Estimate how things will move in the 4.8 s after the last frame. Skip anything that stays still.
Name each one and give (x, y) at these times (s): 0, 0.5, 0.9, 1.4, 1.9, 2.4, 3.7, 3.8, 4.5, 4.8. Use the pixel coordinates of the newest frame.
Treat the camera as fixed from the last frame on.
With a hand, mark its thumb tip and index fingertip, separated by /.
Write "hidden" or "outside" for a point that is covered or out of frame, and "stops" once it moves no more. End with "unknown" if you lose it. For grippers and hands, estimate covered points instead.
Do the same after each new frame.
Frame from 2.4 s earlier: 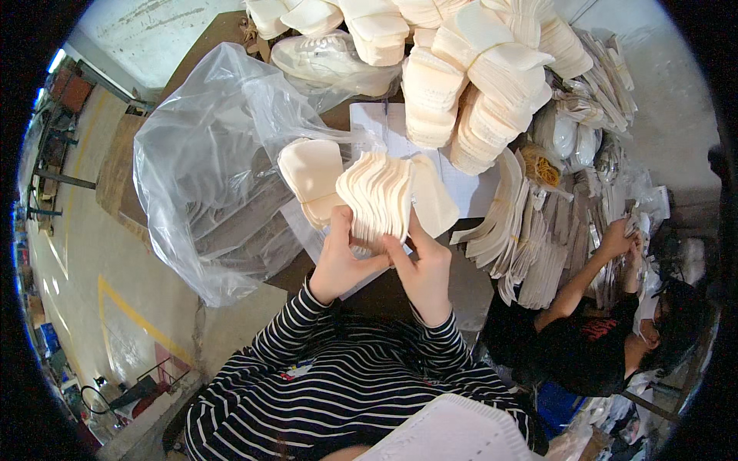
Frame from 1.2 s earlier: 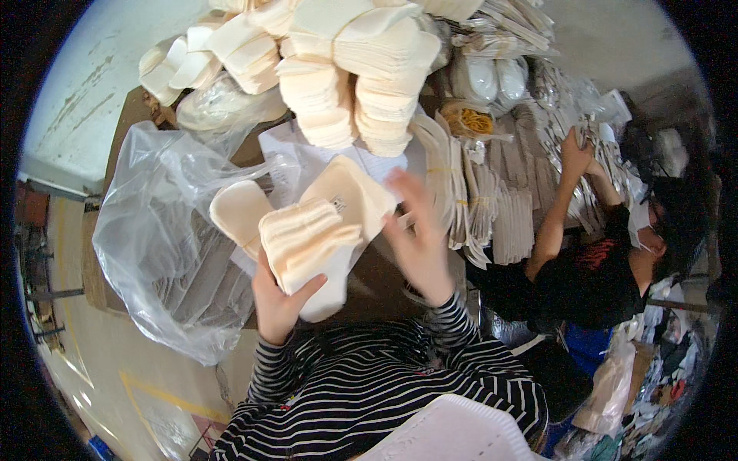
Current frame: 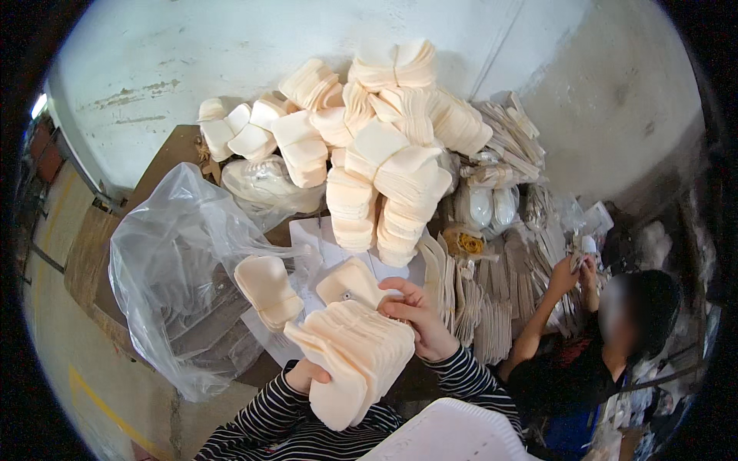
thick stack of cream fabric pads: (352, 357) (299, 336) (363, 339) (309, 296) (320, 318) (326, 323) (248, 221) stops
thin stack of cream fabric pads: (268, 290) (268, 290) (268, 290) (268, 290) (268, 290) (268, 290) (231, 317) (253, 312) (342, 324) (302, 309)
yellow rubber band: hidden hidden hidden hidden hidden (270, 300) (256, 333) (277, 335) (295, 341) (306, 344)
left hand: (325, 371)/(346, 329) (288, 348)/(303, 319) (354, 341)/(355, 319) (278, 286)/(308, 273) (312, 322)/(312, 309) (316, 365)/(309, 315) (228, 333)/(210, 322) (251, 335)/(234, 322) (335, 345)/(332, 325) (289, 313)/(299, 306)
right hand: (394, 303)/(383, 276) (395, 342)/(400, 245) (399, 430)/(334, 388) (367, 304)/(398, 237) (341, 414)/(311, 405) (343, 358)/(369, 280) (365, 293)/(384, 262) (363, 305)/(379, 272) (334, 352)/(333, 339) (318, 351)/(315, 339)

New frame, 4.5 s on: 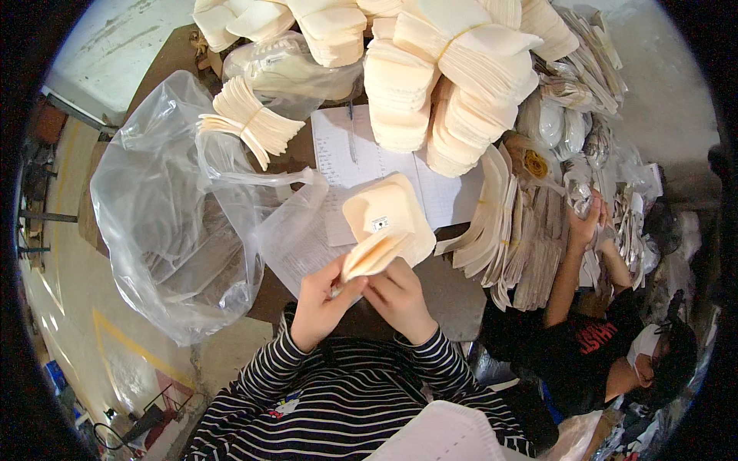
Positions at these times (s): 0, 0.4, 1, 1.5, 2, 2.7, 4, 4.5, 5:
thin stack of cream fabric pads: (374, 255) (321, 237) (312, 244) (332, 232) (379, 256) (329, 257) (338, 302) (340, 282) (376, 224)
yellow rubber band: (312, 277) (326, 281) (360, 310) hidden hidden hidden (392, 302) (407, 295) (423, 232)
left hand: (363, 281)/(360, 252) (305, 241)/(319, 229) (282, 232)/(296, 220) (329, 245)/(325, 222) (370, 281)/(360, 250) (320, 268)/(313, 239) (338, 301)/(329, 258) (330, 281)/(314, 246) (368, 264)/(366, 239)
right hand: (361, 286)/(361, 272) (340, 289)/(338, 275) (351, 357)/(321, 321) (425, 311)/(475, 219) (372, 286)/(380, 251) (442, 253)/(437, 239) (362, 310)/(363, 273) (370, 297)/(373, 275) (387, 244)/(424, 210)

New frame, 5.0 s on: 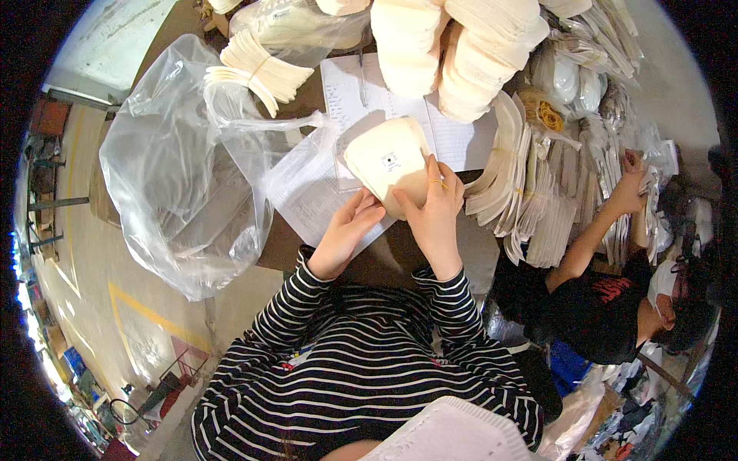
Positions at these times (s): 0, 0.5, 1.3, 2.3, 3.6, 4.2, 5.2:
thin stack of cream fabric pads: (389, 165) (375, 174) (393, 215) (350, 198) (370, 207) (361, 208) (354, 204)
stack of cream pads with label: (395, 156) (397, 160) (406, 202) (380, 193) (405, 202) stops
yellow rubber band: (437, 180) (446, 191) (461, 211) (447, 221) (446, 215) (447, 226) (446, 223)
left hand: (381, 210)/(379, 186) (366, 211)/(359, 172) (370, 232)/(371, 164) (391, 231)/(387, 189) (391, 241)/(378, 184) (380, 240)/(383, 191) (385, 240)/(379, 186)
right hand: (401, 191)/(438, 157) (386, 212)/(418, 156) (409, 242)/(445, 171) (413, 230)/(407, 204) (394, 226)/(405, 198) (394, 228)/(418, 181) (398, 219)/(409, 195)

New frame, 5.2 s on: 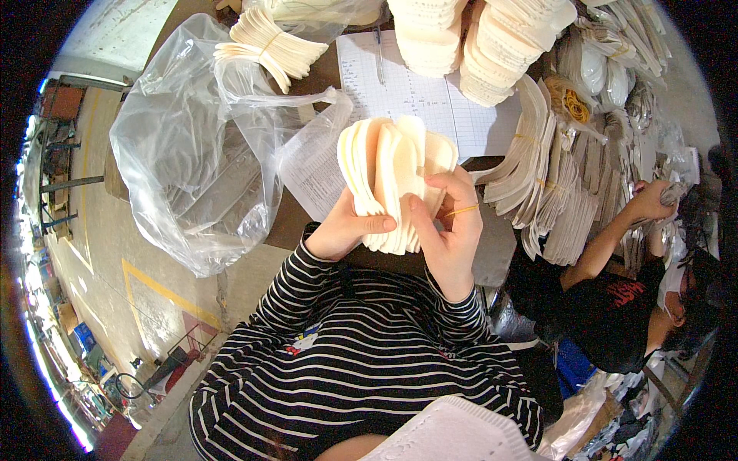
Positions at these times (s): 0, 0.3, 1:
stack of cream pads with label: (411, 182) (396, 185) (406, 181)
right hand: (410, 202)/(423, 177) (406, 213)/(447, 163) (419, 200)/(412, 182)

